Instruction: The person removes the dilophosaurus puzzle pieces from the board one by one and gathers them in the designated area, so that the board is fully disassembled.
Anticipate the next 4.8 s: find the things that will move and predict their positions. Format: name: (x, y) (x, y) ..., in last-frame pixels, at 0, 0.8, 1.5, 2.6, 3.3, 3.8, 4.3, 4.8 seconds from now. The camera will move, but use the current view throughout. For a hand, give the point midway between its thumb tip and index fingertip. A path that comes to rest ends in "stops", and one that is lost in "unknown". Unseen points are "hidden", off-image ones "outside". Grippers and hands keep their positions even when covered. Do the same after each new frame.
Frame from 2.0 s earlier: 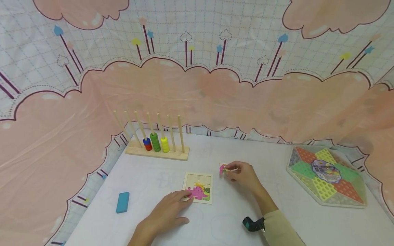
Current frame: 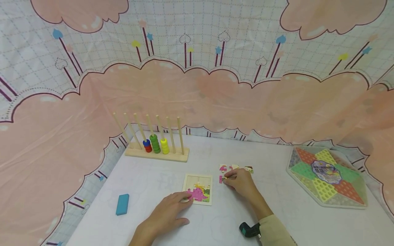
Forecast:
right hand: (220, 180) (220, 180) (212, 178) (198, 188) (198, 188) (198, 189) (197, 187) (196, 186)

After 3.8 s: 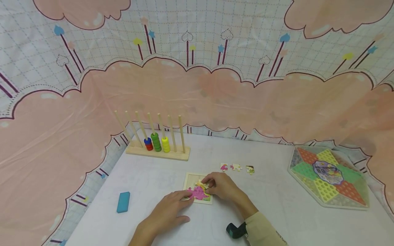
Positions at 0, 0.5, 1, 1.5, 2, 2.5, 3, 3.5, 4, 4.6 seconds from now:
pink and yellow center puzzle piece: (200, 187) (199, 187) (199, 187) (199, 186) (203, 181) (215, 172) (226, 168) (236, 170) (238, 180) (237, 180)
right hand: (199, 187) (198, 186) (197, 185) (197, 184) (201, 178) (211, 167) (223, 165) (233, 168) (234, 178) (234, 179)

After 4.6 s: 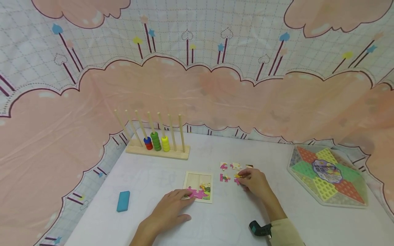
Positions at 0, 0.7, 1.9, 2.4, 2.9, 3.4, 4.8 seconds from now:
right hand: (234, 178) (234, 178) (233, 179) (222, 173) (205, 186) (202, 189) (204, 185)

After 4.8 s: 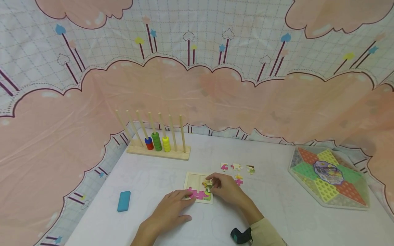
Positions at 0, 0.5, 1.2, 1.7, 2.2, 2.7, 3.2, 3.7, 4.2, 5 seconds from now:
yellow and dark green puzzle piece: (207, 184) (209, 183) (231, 180) (254, 182) stops
right hand: (204, 185) (206, 183) (228, 176) (251, 181) (251, 182) (250, 180) (249, 181) (249, 182) (249, 182) (214, 181)

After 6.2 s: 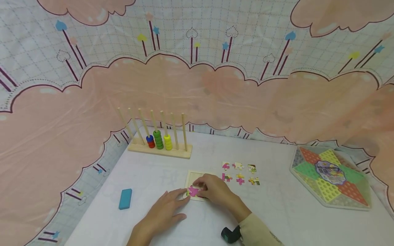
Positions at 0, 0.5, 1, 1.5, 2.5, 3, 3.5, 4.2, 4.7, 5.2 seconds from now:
pink and lime corner puzzle piece: (192, 191) (192, 191) (192, 191) (193, 191) (195, 185) (211, 175) (229, 173) (228, 188) (227, 191) (227, 192)
right hand: (191, 190) (190, 190) (190, 189) (189, 189) (190, 183) (207, 171) (225, 173) (223, 189) (222, 192) (221, 192)

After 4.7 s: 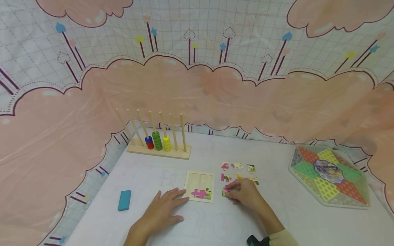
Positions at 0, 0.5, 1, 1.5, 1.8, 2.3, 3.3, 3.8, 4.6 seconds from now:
right hand: (221, 192) (221, 192) (221, 193) (221, 193) (218, 190) (202, 186) (193, 194) stops

